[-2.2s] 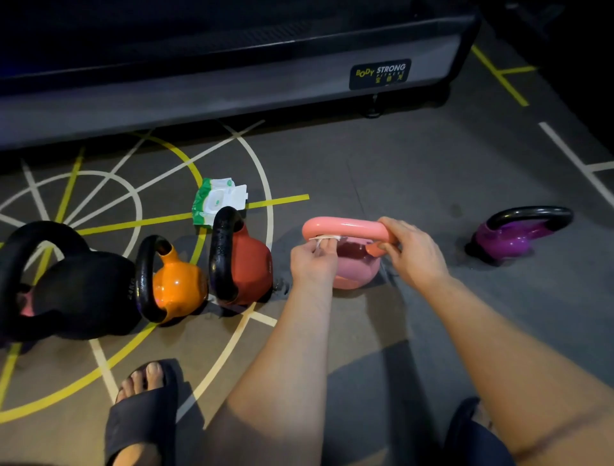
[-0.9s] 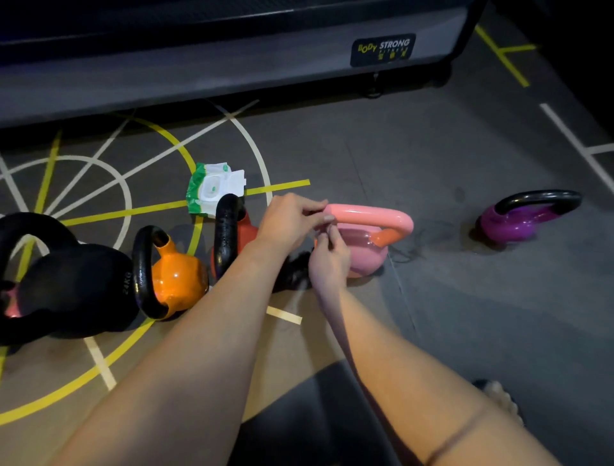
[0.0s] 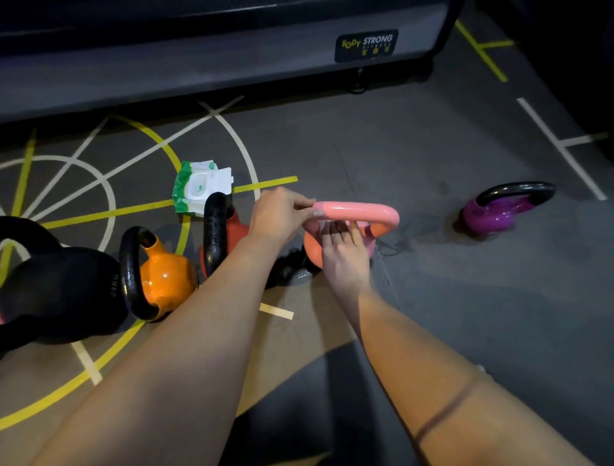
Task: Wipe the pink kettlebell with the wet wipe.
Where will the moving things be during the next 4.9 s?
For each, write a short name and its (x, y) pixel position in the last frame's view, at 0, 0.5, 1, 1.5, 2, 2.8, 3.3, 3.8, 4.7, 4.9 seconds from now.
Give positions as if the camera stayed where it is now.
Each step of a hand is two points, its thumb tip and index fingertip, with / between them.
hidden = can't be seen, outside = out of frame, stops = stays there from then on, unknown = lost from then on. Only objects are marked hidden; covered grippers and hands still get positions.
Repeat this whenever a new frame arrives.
pink kettlebell: (347, 235) (346, 243) (369, 242) (361, 238) (357, 239) (358, 238) (356, 240) (352, 244) (339, 243) (337, 242)
white wet wipe: (336, 229) (379, 251) (401, 236) (389, 225) (396, 226) (388, 223) (378, 211) (362, 217) (344, 217) (330, 216)
left hand: (319, 211)/(311, 200) (326, 224)/(317, 211) (373, 213)/(367, 202) (356, 209)/(350, 193) (355, 209)/(348, 195) (357, 208)/(348, 199) (354, 208)/(349, 199) (344, 230)/(347, 191) (308, 231)/(302, 229) (304, 231)/(299, 231)
right hand: (334, 253)/(332, 227) (390, 261)/(394, 252) (408, 252)/(411, 236) (381, 235)/(391, 209) (389, 231)/(409, 222) (374, 233)/(377, 211) (373, 218)/(384, 220) (386, 241)/(376, 223) (347, 218)/(352, 209) (339, 214)/(339, 206)

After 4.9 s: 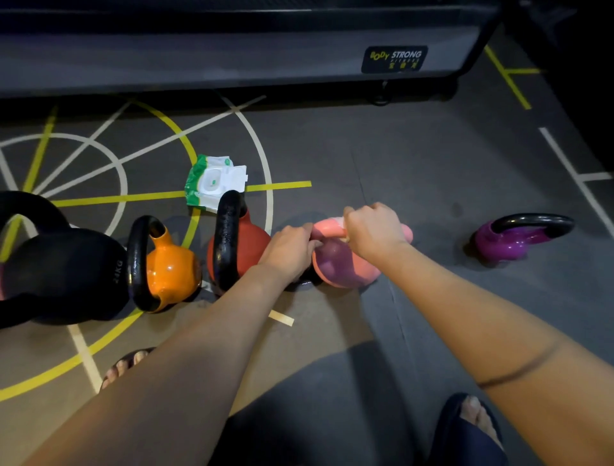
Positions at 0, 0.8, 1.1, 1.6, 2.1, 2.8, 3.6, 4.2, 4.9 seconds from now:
pink kettlebell: (347, 254) (368, 257) (366, 257) (360, 253) (359, 254) (361, 255) (364, 255) (359, 264) (308, 249)
white wet wipe: (343, 227) (375, 234) (376, 230) (345, 229) (339, 232) (324, 246) (337, 252) (328, 239) (255, 196)
left hand: (316, 239)/(310, 238) (361, 245)/(357, 214) (359, 231)/(362, 222) (334, 240)/(336, 229) (335, 247)/(334, 231) (343, 256)/(336, 243) (351, 266)/(323, 232) (324, 248)/(326, 239) (252, 192)/(253, 191)
right hand: (353, 225)/(353, 218) (391, 248)/(400, 216) (392, 237)/(393, 225) (387, 239)/(392, 229) (395, 240)/(395, 228) (400, 239)/(397, 229) (377, 246)/(391, 227) (345, 253)/(364, 257) (306, 213)/(314, 222)

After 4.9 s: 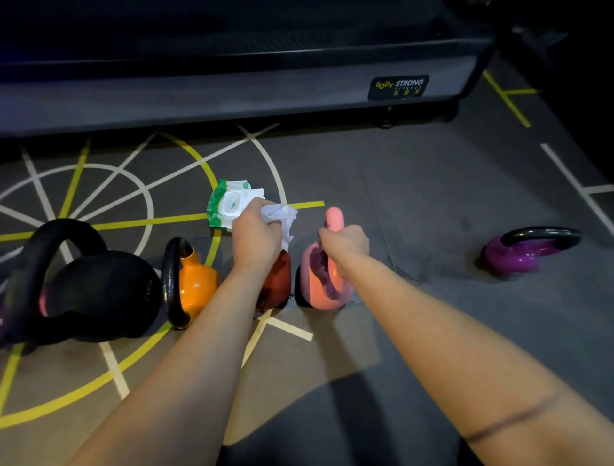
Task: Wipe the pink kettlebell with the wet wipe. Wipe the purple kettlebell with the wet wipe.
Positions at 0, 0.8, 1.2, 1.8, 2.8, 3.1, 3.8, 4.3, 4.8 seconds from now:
pink kettlebell: (327, 266) (341, 262) stops
purple kettlebell with black handle: (522, 251) (540, 247) (515, 256) (407, 284) (403, 274) (420, 275) (433, 281) stops
white wet wipe: (279, 218) (448, 231) (436, 229) (386, 203) (366, 238) (366, 236) (412, 254) (465, 279) (480, 296)
left hand: (276, 215)/(277, 214) (440, 242)/(450, 223) (434, 233)/(439, 225) (378, 204)/(375, 207) (343, 253)/(359, 239) (348, 251)/(358, 238) (394, 255)/(404, 251) (478, 277)/(463, 275) (472, 283)/(468, 291)
right hand: (325, 232)/(332, 240) (524, 247)/(542, 232) (534, 242)/(531, 238) (411, 263)/(416, 262) (396, 261)/(405, 257) (418, 257)/(423, 253) (446, 235)/(450, 235) (494, 292)/(497, 293) (495, 300)/(486, 300)

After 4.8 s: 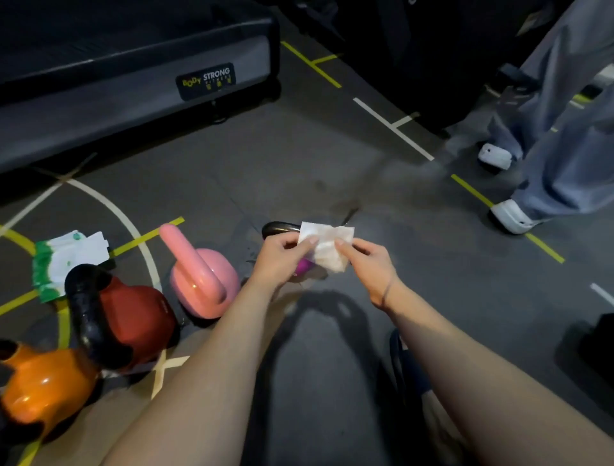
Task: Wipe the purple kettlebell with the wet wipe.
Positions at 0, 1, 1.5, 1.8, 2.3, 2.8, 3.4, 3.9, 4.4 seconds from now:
white wet wipe: (326, 245) (339, 286) (335, 263) (322, 257) (315, 239) (315, 246) (317, 220) (315, 251) (320, 237)
left hand: (315, 238)/(315, 245) (326, 281)/(325, 272) (309, 238)/(298, 227) (295, 242)/(288, 239) (292, 230)/(285, 226) (298, 232)/(290, 230) stops
right hand: (338, 243)/(333, 246) (341, 286)/(343, 279) (341, 254)/(342, 251) (331, 250)/(321, 245) (322, 223)/(306, 224) (315, 246)/(306, 236) (319, 226)/(313, 214) (313, 244)/(304, 243) (324, 239)/(315, 222)

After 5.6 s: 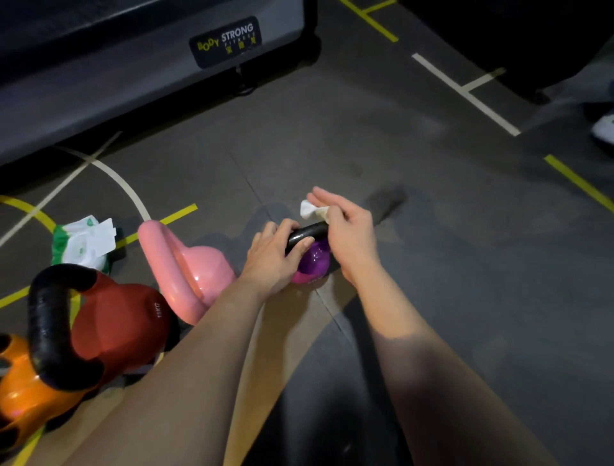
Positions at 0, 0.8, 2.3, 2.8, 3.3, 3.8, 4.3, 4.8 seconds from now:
purple kettlebell with black handle: (311, 254) (315, 253) (313, 253) (312, 253) (301, 260) (293, 262) (295, 262) (298, 259)
white wet wipe: (313, 209) (340, 230) (337, 229) (332, 224) (304, 231) (297, 230) (291, 233) (279, 236)
left hand: (308, 238)/(301, 232) (309, 239)/(300, 233) (309, 237)/(301, 232) (309, 240)/(299, 234) (290, 271)/(274, 233) (279, 257)/(267, 240) (279, 258)/(267, 245) (279, 261)/(272, 253)
right hand: (331, 212)/(313, 194) (349, 231)/(339, 211) (339, 236)/(333, 213) (339, 243)/(335, 209) (322, 247)/(302, 207) (320, 265)/(308, 213) (312, 270)/(298, 214) (304, 282)/(286, 231)

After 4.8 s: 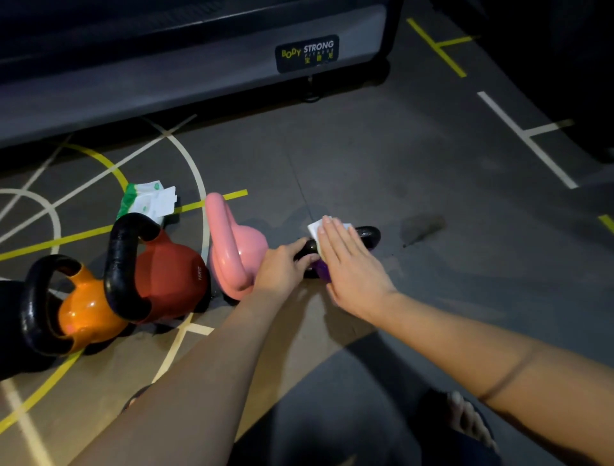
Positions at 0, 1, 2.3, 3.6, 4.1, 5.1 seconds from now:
purple kettlebell with black handle: (333, 257) (348, 252) (379, 247) (389, 243) (343, 252) (344, 256)
white wet wipe: (321, 232) (361, 227) (395, 216) (405, 217) (360, 211) (296, 265)
left hand: (315, 255)/(310, 247) (341, 261)/(329, 234) (377, 250)/(366, 223) (388, 241)/(381, 233) (329, 263)/(323, 249) (278, 288)/(275, 259)
right hand: (335, 279)/(329, 228) (377, 240)/(361, 224) (397, 261)/(386, 220) (423, 230)/(405, 209) (378, 228)/(361, 204) (338, 299)/(322, 290)

